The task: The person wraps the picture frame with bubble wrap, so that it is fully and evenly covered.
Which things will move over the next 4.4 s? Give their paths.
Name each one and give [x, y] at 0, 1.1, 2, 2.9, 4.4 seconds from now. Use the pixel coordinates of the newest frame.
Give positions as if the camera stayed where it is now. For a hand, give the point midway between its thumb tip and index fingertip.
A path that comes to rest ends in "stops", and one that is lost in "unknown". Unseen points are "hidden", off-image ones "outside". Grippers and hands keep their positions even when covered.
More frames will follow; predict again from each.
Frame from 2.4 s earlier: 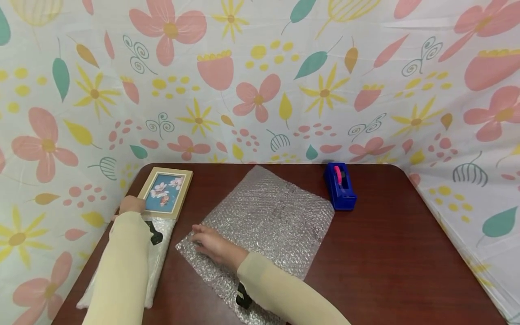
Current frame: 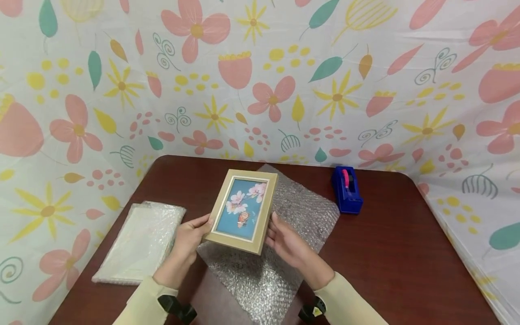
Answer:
wooden picture frame with flower print: [242, 209] [263, 213] [266, 220] [263, 224] [263, 228]
left hand: [220, 218] [245, 224] [250, 232] [247, 235] [247, 231]
right hand: [276, 210] [295, 209] [297, 214] [291, 220] [293, 230]

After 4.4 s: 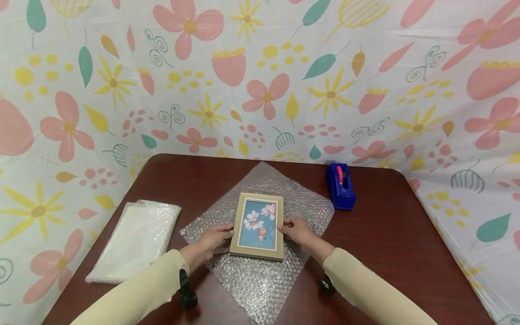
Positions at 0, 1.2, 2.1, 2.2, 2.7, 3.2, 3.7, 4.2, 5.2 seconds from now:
clear bubble wrap sheet: [258, 237] [258, 237] [258, 237] [258, 237] [258, 237] [259, 236] [258, 233] [259, 220] [259, 220]
right hand: [288, 227] [289, 227] [287, 226] [285, 233] [277, 297] [275, 297] [268, 279] [275, 235] [282, 226]

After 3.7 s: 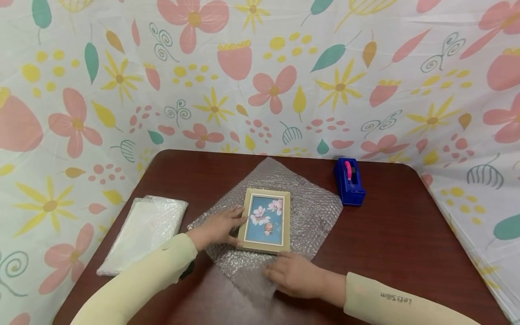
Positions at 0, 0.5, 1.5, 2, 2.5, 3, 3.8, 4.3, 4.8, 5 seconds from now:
clear bubble wrap sheet: [265, 229] [265, 217] stops
left hand: [253, 231] [250, 227] [249, 226] [249, 225] [249, 226] [249, 227] [257, 219] [272, 247] [277, 246] [278, 247]
right hand: [275, 276] [282, 232] [289, 223] [288, 222] [288, 223] [288, 224] [287, 223] [287, 224] [287, 222] [287, 219]

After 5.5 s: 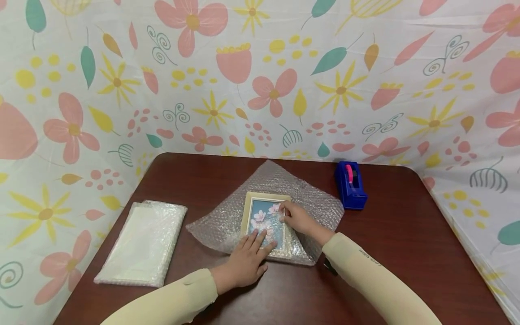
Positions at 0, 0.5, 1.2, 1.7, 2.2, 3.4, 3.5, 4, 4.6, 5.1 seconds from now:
right hand: [287, 216] [302, 188] [300, 177] [281, 176] [278, 175] [270, 217] [270, 219] stops

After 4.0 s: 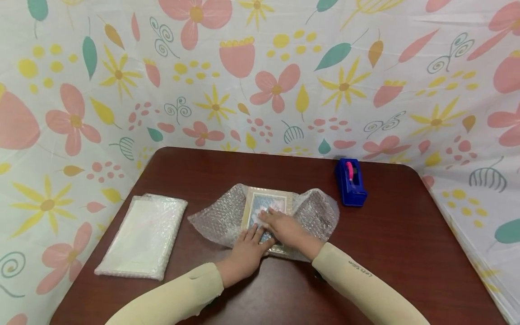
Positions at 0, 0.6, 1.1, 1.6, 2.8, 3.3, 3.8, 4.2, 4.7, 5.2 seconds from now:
right hand: [269, 220] [269, 222] [271, 219] [272, 212] [325, 196] [330, 188] unknown

